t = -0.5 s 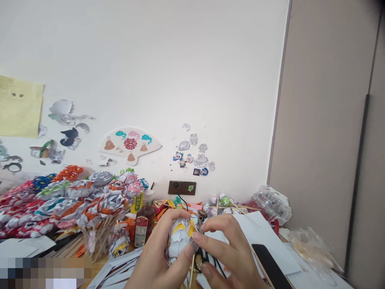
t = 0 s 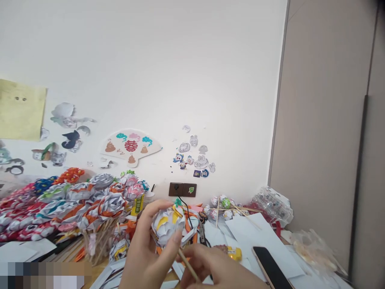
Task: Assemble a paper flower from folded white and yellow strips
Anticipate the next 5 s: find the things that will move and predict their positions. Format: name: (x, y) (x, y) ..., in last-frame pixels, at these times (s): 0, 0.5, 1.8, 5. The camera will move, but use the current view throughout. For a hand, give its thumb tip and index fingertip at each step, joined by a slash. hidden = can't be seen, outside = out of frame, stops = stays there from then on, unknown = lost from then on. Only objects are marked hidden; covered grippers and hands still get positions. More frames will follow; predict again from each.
white and yellow paper flower on a stem: (168, 226) (161, 216) (165, 228) (174, 242)
right hand: outside/(175, 262) (185, 259)/(174, 268) (185, 273)/(168, 288) (191, 234)/(181, 233)

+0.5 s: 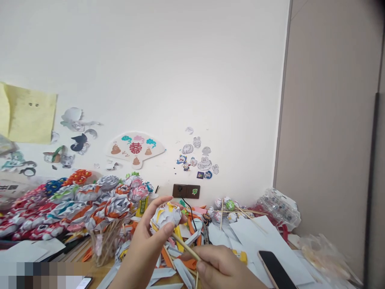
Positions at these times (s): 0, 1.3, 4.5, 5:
white and yellow paper flower on a stem: (165, 218) (169, 230) (178, 245) (190, 217)
right hand: (190, 262)/(179, 271) (189, 276)/outside (195, 237)/(185, 235) (197, 226)/(185, 230)

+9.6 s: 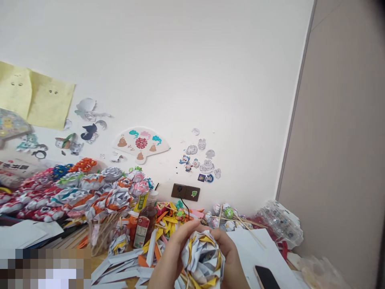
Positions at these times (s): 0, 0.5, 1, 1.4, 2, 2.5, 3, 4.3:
white and yellow paper flower on a stem: (202, 259) (200, 258) (194, 242) (191, 220) (188, 222) (188, 218) (184, 225) (192, 257)
wooden stick: hidden hidden hidden (194, 276) (195, 287) (197, 283) (196, 288) hidden
right hand: (209, 259)/(203, 245) (201, 255)/(201, 248) (203, 254)/(190, 230) (202, 229)/(196, 239) (197, 238)/(193, 253) (199, 232)/(194, 242) (196, 239)/(192, 251) (219, 237)/(213, 235)

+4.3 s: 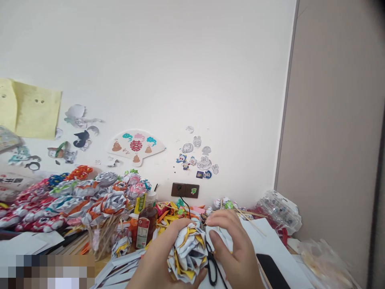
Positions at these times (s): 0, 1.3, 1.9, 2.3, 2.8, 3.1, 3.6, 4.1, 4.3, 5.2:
white and yellow paper flower on a stem: (188, 252) (178, 232) (179, 235) (175, 238) (182, 243) (182, 237) (182, 237) (182, 236) (181, 238) (184, 242)
wooden stick: hidden (195, 262) (206, 206) (205, 212) (221, 217) (245, 218) (245, 212) (232, 218) (230, 223) (207, 219)
left hand: (196, 261)/(198, 227) (184, 235)/(186, 213) (182, 237)/(184, 211) (181, 239)/(178, 214) (180, 248)/(184, 221) (193, 245)/(192, 216) (194, 248)/(189, 217) (194, 245)/(190, 216) (192, 244)/(194, 221) (191, 246)/(192, 219)
right hand: (214, 230)/(207, 229) outside (218, 218)/(209, 214) (220, 229)/(206, 214) (223, 226)/(215, 225) (259, 213)/(255, 210) (264, 204)/(259, 209) (203, 236)/(196, 232) (201, 238)/(196, 243) (211, 224)/(201, 220)

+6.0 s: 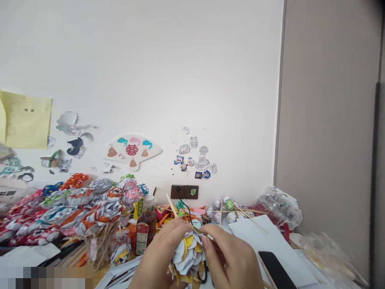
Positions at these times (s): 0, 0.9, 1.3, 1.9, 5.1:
white and yellow paper flower on a stem: (187, 253) (188, 251) (189, 252) (190, 253) (177, 243)
wooden stick: (203, 234) (199, 232) (198, 231) (199, 233) (223, 227)
left hand: (181, 258)/(192, 229) (179, 255)/(191, 226) (178, 257)/(195, 228) (180, 259)/(196, 228) (197, 254)/(180, 219)
right hand: (206, 238)/(197, 237) (209, 245)/(196, 233) (211, 246)/(197, 231) (206, 238)/(194, 242) (224, 234)/(213, 227)

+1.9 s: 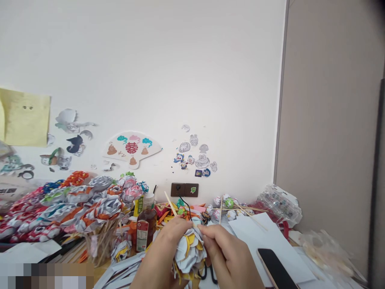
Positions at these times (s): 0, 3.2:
white and yellow paper flower on a stem: (189, 250) (176, 241)
wooden stick: (198, 230) (223, 225)
left hand: (179, 256)/(195, 225) (196, 251)/(179, 216)
right hand: (206, 236)/(194, 240) (224, 231)/(212, 224)

